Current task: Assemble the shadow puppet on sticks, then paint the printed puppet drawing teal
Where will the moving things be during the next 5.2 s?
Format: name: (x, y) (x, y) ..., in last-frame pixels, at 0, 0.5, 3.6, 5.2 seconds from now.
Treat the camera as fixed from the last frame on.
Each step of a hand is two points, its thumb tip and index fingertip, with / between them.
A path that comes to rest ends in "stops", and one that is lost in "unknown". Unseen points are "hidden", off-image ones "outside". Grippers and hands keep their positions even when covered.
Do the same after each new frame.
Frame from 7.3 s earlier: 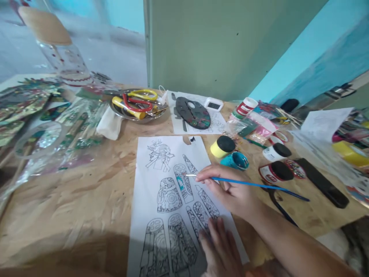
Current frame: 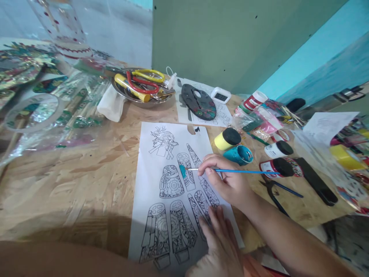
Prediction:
blue-handled paintbrush: (232, 171) (234, 172) (291, 166) (237, 173)
left hand: (228, 254)/(235, 233) (232, 247)/(232, 225) (225, 235)/(220, 219) unknown
right hand: (206, 170)/(201, 174) (207, 171)/(202, 176) (250, 158)/(242, 157) (209, 174)/(204, 176)

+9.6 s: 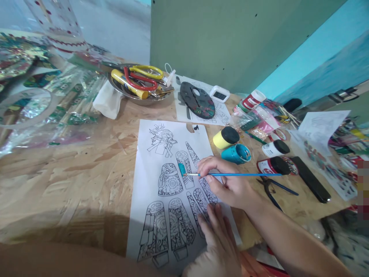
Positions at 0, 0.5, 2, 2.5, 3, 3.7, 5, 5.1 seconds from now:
blue-handled paintbrush: (233, 175) (234, 173) (237, 171) (234, 172) (233, 172) (233, 173) (238, 170) (240, 170)
right hand: (207, 178)/(203, 179) (209, 176)/(204, 177) (209, 172)/(204, 173) (207, 175)/(202, 176) (207, 175)/(202, 175) (207, 178)/(203, 179) (211, 171)/(206, 172) (210, 172)/(206, 172)

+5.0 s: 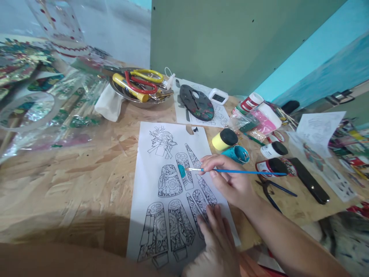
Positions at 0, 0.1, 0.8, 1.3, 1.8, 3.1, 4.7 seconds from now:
blue-handled paintbrush: (236, 172) (238, 171) (237, 175) (218, 158) outside (289, 152) (209, 183)
printed puppet drawing sheet: (175, 189) (175, 189) (175, 189) (168, 180) (163, 180) stops
left hand: (220, 243)/(222, 221) (217, 244)/(219, 221) (219, 234)/(218, 207) (214, 229)/(217, 206) (216, 228)/(215, 207) (209, 223)/(216, 208) (208, 235)/(212, 215)
right hand: (210, 173)/(205, 174) (209, 173)/(205, 173) (217, 171)/(211, 173) (188, 156)/(181, 154) (301, 122)/(292, 120) (261, 152)/(260, 152) (177, 181)/(168, 185)

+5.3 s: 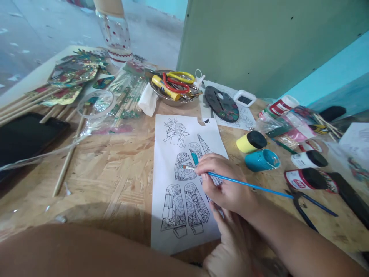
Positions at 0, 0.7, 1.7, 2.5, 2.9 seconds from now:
left hand: (230, 234)/(236, 216) (232, 237)/(238, 217) (233, 235)/(237, 215) (234, 238)/(239, 217) (235, 241)/(240, 220)

